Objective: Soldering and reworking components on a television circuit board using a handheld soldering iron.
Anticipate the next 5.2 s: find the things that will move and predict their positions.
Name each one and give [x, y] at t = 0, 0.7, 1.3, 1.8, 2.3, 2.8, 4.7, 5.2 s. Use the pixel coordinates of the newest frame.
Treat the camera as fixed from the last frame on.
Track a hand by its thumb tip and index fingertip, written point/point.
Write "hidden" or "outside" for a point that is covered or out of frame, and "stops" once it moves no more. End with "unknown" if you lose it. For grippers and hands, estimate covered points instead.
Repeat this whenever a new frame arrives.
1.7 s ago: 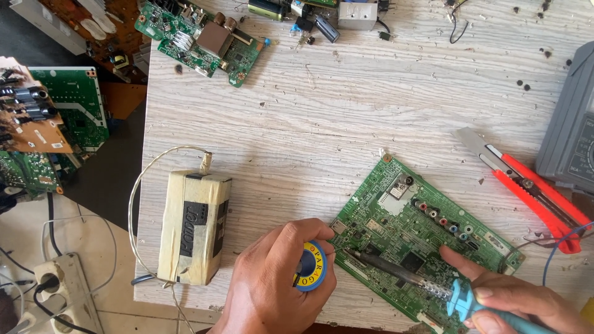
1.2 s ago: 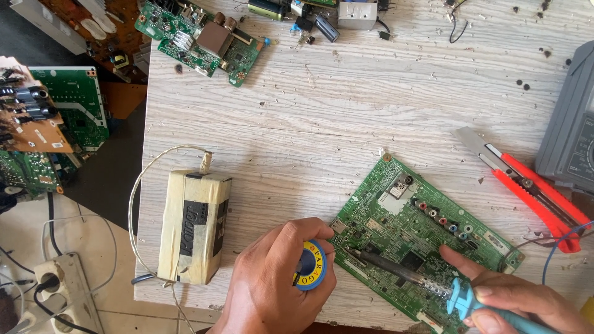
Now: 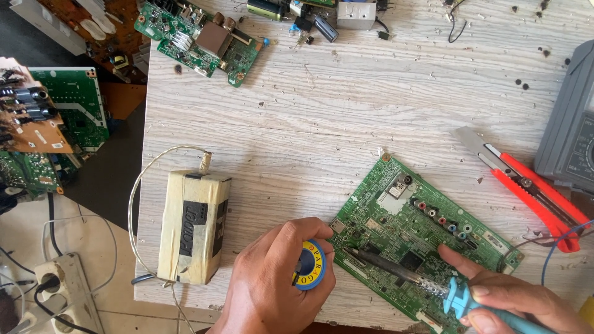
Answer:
light blue soldering iron: [458, 298] [458, 298] [458, 298] [457, 296] [458, 298] [461, 299] [561, 261] [587, 244]
blue solder spool with yellow label: [307, 264] [308, 264] [309, 266] [310, 264] [309, 264] [309, 265] [274, 226] [268, 188]
left hand: [329, 266]/[322, 231] [328, 267]/[322, 232] [328, 266]/[326, 233] [327, 262]/[325, 230] [329, 264]/[324, 231] [330, 264]/[324, 233] [301, 226]/[282, 199] [293, 193]/[275, 166]
right hand: [476, 317]/[476, 292] [477, 317]/[479, 293] [478, 316]/[476, 292] [477, 317]/[473, 290] [476, 318]/[474, 293] [477, 319]/[477, 295] outside outside/[586, 248]

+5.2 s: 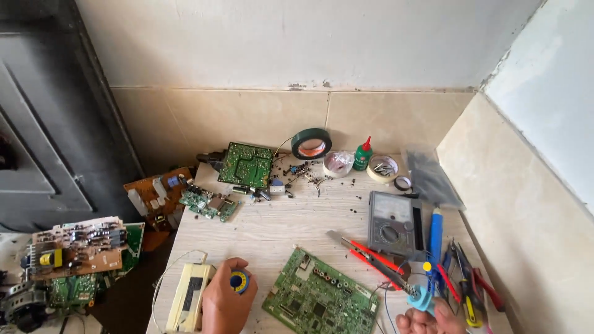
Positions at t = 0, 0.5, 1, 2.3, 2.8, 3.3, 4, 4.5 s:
light blue soldering iron: [420, 299] [415, 307] [404, 311] outside outside outside outside outside
blue solder spool with yellow label: [239, 281] [239, 289] [239, 290] [268, 326] [265, 321] stops
left hand: [253, 283]/[243, 268] [255, 289]/[245, 274] [255, 291]/[246, 273] outside/[279, 307] [272, 328]/[276, 303] [265, 324]/[270, 297] stops
right hand: [440, 309]/[421, 301] [435, 319]/[417, 302] [423, 329]/[422, 305] outside outside outside outside outside

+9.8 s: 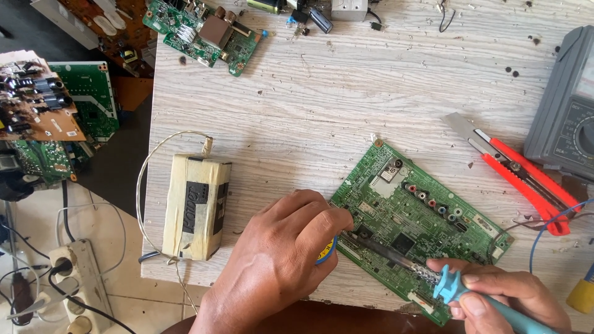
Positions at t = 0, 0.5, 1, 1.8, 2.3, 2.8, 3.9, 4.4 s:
light blue soldering iron: [449, 284] [453, 284] [452, 285] [455, 284] [454, 286] [454, 285] [524, 302] outside
blue solder spool with yellow label: [325, 249] [327, 250] [328, 251] [328, 251] [330, 252] [330, 250] [287, 232] [375, 333]
left hand: [329, 247]/[346, 221] [330, 250]/[351, 222] [330, 251]/[351, 221] [331, 251]/[351, 222] [331, 252]/[352, 221] [331, 248]/[351, 219] [306, 226]/[295, 201] outside/[388, 293]
right hand: [472, 308]/[466, 285] [477, 306]/[471, 285] [475, 306]/[468, 285] [476, 304]/[474, 286] [476, 304]/[475, 285] [477, 304]/[476, 285] outside/[569, 319] outside

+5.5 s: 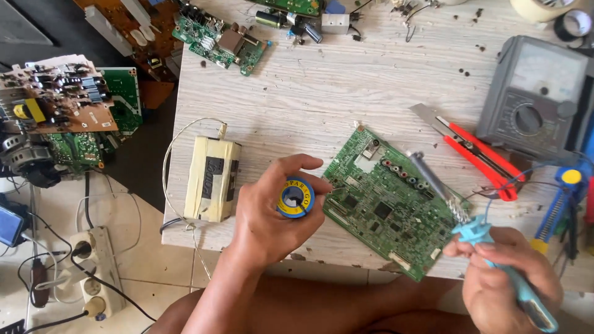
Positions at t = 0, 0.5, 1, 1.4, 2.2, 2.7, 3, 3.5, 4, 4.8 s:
light blue soldering iron: [474, 232] [444, 251] [432, 249] [430, 246] stops
blue solder spool with yellow label: [294, 198] [307, 208] [311, 210] stops
left hand: [319, 208]/[316, 165] [314, 216]/[323, 178] stops
right hand: [479, 264]/[486, 255] [465, 265]/[467, 250] [451, 260]/[451, 252] [447, 261]/[447, 249] [449, 256]/[448, 248] [448, 258]/[447, 248] stops

